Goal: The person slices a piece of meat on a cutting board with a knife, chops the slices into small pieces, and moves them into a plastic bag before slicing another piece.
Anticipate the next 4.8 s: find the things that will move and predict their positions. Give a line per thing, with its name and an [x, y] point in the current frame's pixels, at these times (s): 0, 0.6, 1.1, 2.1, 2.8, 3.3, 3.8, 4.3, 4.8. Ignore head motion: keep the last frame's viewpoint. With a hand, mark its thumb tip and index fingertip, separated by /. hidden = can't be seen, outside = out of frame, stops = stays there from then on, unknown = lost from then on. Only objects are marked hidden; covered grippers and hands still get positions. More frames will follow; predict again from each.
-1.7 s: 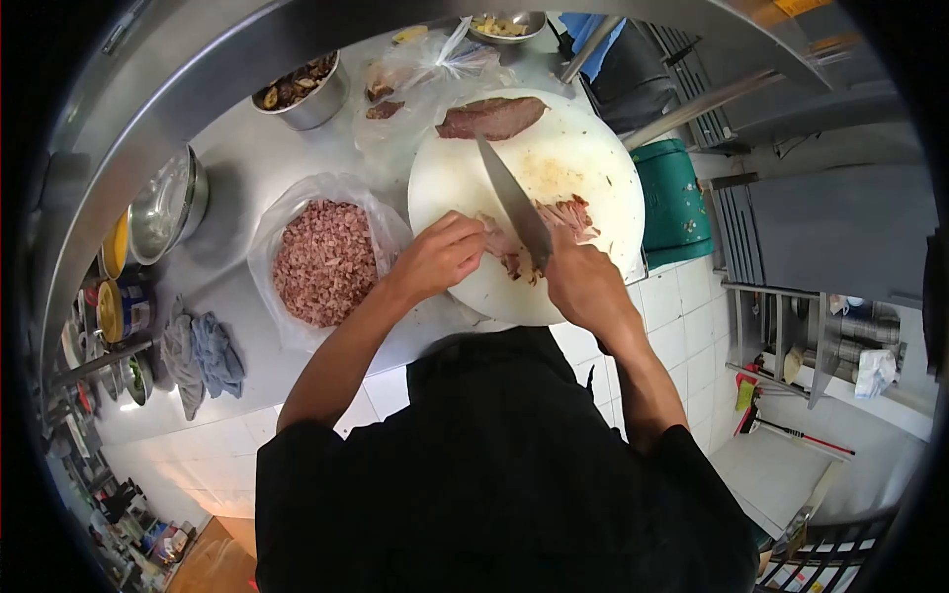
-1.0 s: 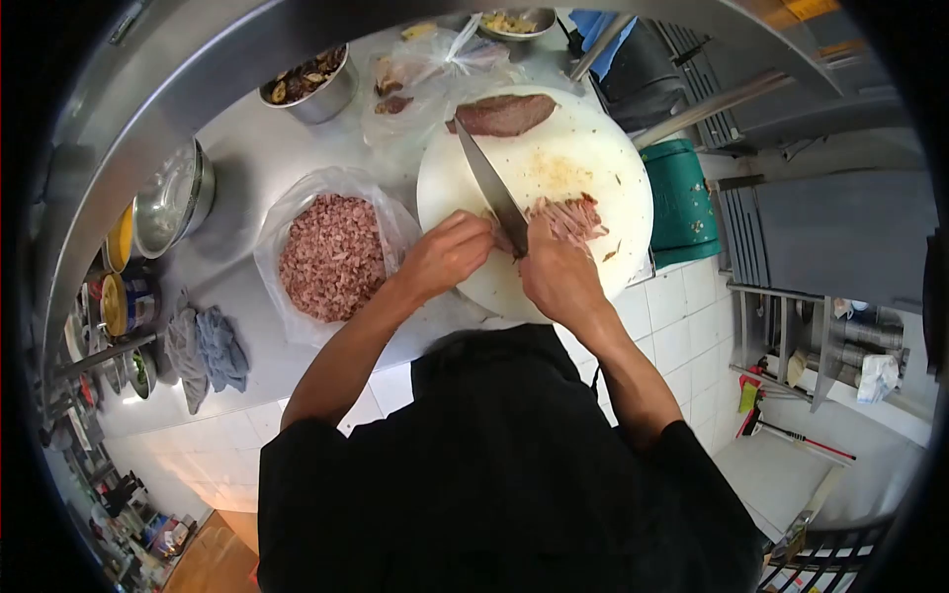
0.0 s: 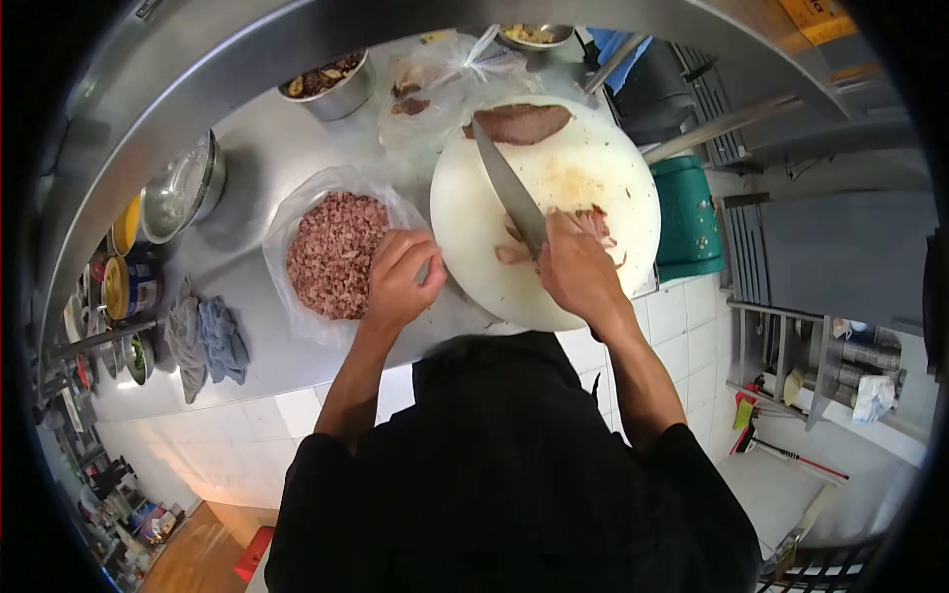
large kitchen knife: [515, 199] [490, 214] [604, 209] [618, 190] [670, 243] [680, 251] [694, 258] [714, 279] [694, 254]
bunch of sliced meat strips: [571, 230] [571, 230] [552, 245] [578, 244] [579, 246] [562, 256] [551, 235] [532, 231] [545, 228]
left hand: [432, 254]/[434, 246] [403, 273]/[403, 266] [505, 236]/[502, 208] [541, 216]/[515, 169] [537, 306]/[581, 230] [559, 287]/[582, 236] [568, 246]/[549, 193] [592, 299]/[600, 282] [572, 247]/[546, 172]
right hand: [547, 249]/[554, 239] [532, 273]/[540, 264] [619, 263]/[627, 258] [643, 251]/[647, 237] [673, 293]/[669, 291] [677, 302]/[677, 304] [693, 309]/[689, 307] [709, 327]/[704, 320] [697, 303]/[693, 303]

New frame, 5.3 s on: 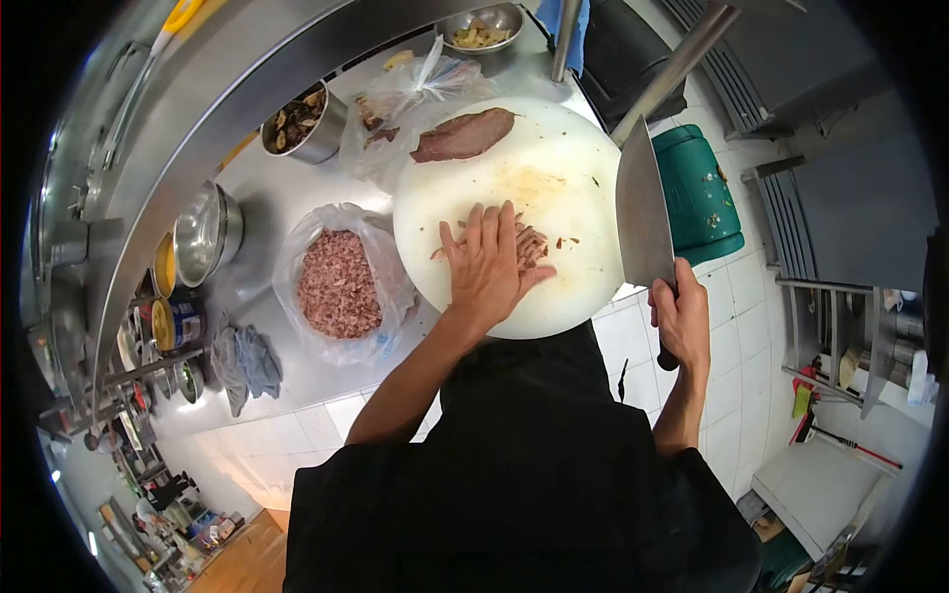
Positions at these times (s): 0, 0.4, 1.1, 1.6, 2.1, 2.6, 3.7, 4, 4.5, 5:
large kitchen knife: [645, 225] [634, 238] [563, 218] [549, 193] [519, 199] [537, 174] [499, 187] [482, 171] [475, 172] [447, 173]
left hand: [542, 261]/[511, 208] [490, 153]/[482, 102] [523, 264]/[500, 214] [510, 266]/[510, 248] [503, 262]/[505, 250] [499, 260]/[502, 250] [490, 262]/[493, 245] stops
right hand: [659, 283]/[658, 279] [652, 295]/[650, 287] [594, 277]/[599, 273] [575, 267]/[584, 255] [553, 253]/[560, 241] [580, 232]/[585, 222] [543, 247]/[550, 234] [536, 226]/[542, 210] [533, 201]/[533, 188] [515, 212]/[515, 198]

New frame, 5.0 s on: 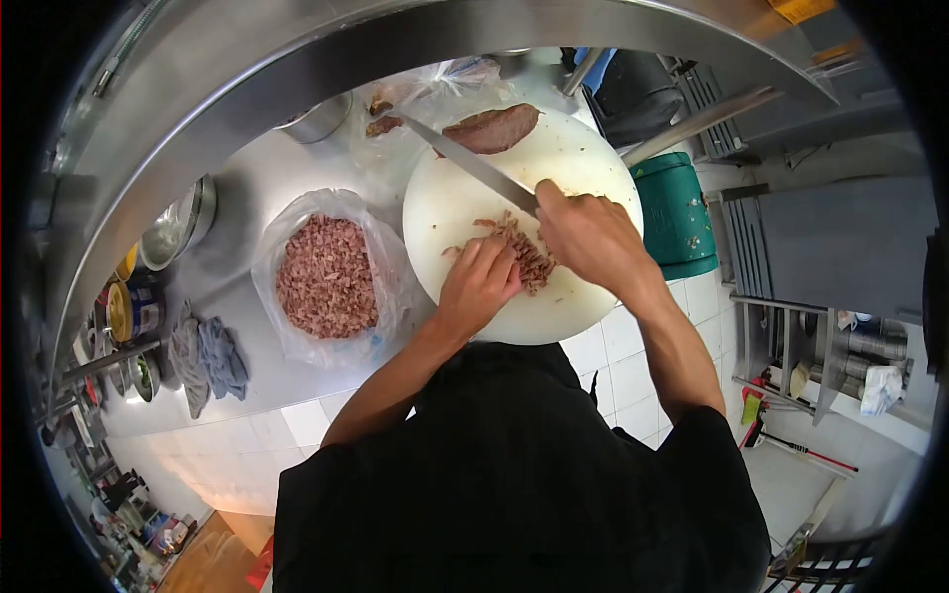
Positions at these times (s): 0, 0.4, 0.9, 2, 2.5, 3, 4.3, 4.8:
large kitchen knife: [488, 173] [466, 199] [594, 195] [532, 201] [541, 218] [500, 183] [505, 229] [611, 202]
left hand: [509, 269]/[511, 254] [509, 269]/[511, 256] [490, 226]/[491, 216] [509, 282]/[516, 269] [510, 282]/[514, 270] [507, 282]/[511, 269] [496, 286]/[503, 272] [524, 297]/[522, 271]
right hand: [554, 222]/[553, 209] [523, 227]/[525, 216] [622, 255]/[629, 241] [577, 251]/[586, 245] [582, 265]/[589, 253] [564, 245]/[568, 231] [550, 282]/[559, 271] [645, 256]/[650, 253]

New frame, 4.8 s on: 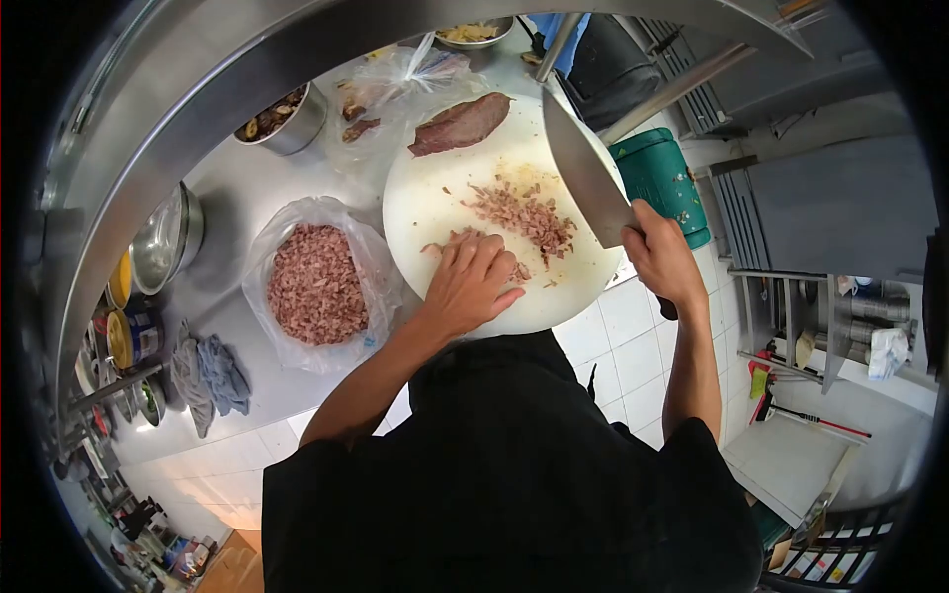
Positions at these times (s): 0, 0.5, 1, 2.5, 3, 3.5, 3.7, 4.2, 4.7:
large kitchen knife: [589, 181] [548, 208] [530, 218] [501, 209] [463, 194] [444, 204] [443, 197] [508, 187] [502, 217]
left hand: [511, 286]/[505, 258] [495, 274]/[495, 258] [483, 286]/[491, 266] [497, 277]/[480, 245] [478, 275]/[479, 257] [474, 273]/[476, 258] [476, 273]/[474, 259] [483, 290]/[480, 272] [478, 281]/[485, 265]
right hand: [629, 232]/[635, 229] [586, 270]/[592, 259] [561, 295]/[567, 279] [548, 254]/[552, 240] [523, 227]/[524, 215] [508, 238]/[507, 225] [509, 225]/[507, 210] [557, 225]/[562, 212] [555, 288]/[560, 273]

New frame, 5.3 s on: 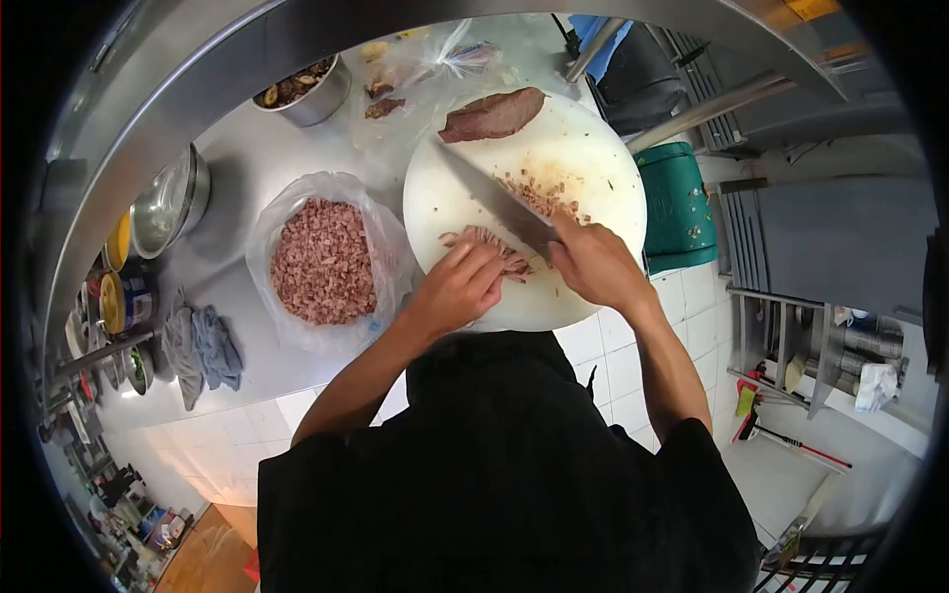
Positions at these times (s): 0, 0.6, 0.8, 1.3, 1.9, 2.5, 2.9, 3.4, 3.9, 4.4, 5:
large kitchen knife: [510, 209] [541, 225] [512, 223] [611, 203] [547, 245] [535, 218] [485, 204] [462, 192] [461, 183] [458, 190] [535, 216]
left hand: [491, 276]/[499, 261] [479, 277]/[495, 264] [477, 282]/[493, 270] [500, 238]/[506, 229] [472, 245]/[473, 239] [475, 277]/[480, 263] [472, 274]/[476, 260] [470, 277]/[475, 262] [471, 284]/[476, 268] stops
right hand: [557, 248]/[561, 230] [567, 294]/[574, 283] [536, 290]/[545, 277] [626, 265]/[632, 259] [566, 325]/[578, 316] [558, 285]/[567, 272] [531, 245]/[539, 232] [524, 244]/[526, 231] [513, 215]/[524, 208] [528, 231]/[535, 220] [582, 290]/[588, 272]

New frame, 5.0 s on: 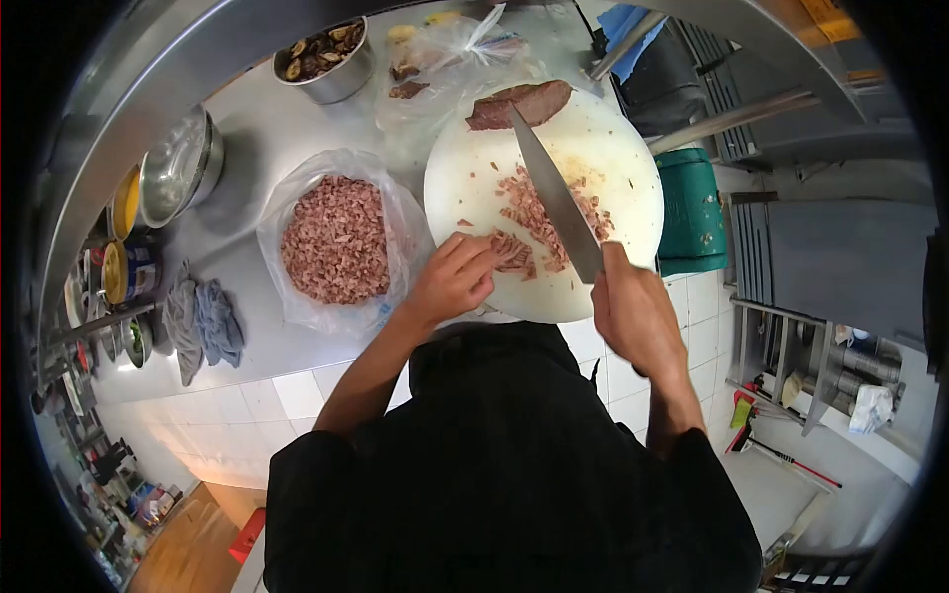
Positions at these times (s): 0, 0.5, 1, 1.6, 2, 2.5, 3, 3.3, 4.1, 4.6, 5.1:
large kitchen knife: [560, 206] [546, 214] [500, 203] [527, 202] [567, 208] [544, 203] [498, 203] [562, 194] [483, 199] [475, 188] [561, 170]
left hand: [484, 269]/[494, 257] [482, 266]/[491, 259] [483, 266]/[489, 257] [506, 286]/[501, 261] [510, 262]/[507, 242] [492, 266]/[498, 256] [490, 267]/[497, 256] [468, 230]/[467, 213] [492, 267]/[494, 255] [488, 273]/[493, 263] [490, 271]/[488, 254]
right hand: [602, 283]/[609, 265] [572, 294]/[582, 277] [542, 258]/[552, 247] [569, 256]/[576, 242] [602, 283]/[610, 265] [571, 263]/[577, 252] [540, 264]/[548, 254] [593, 240]/[599, 227] [545, 245]/[545, 235] [536, 232]/[543, 222] [596, 228]/[605, 221]

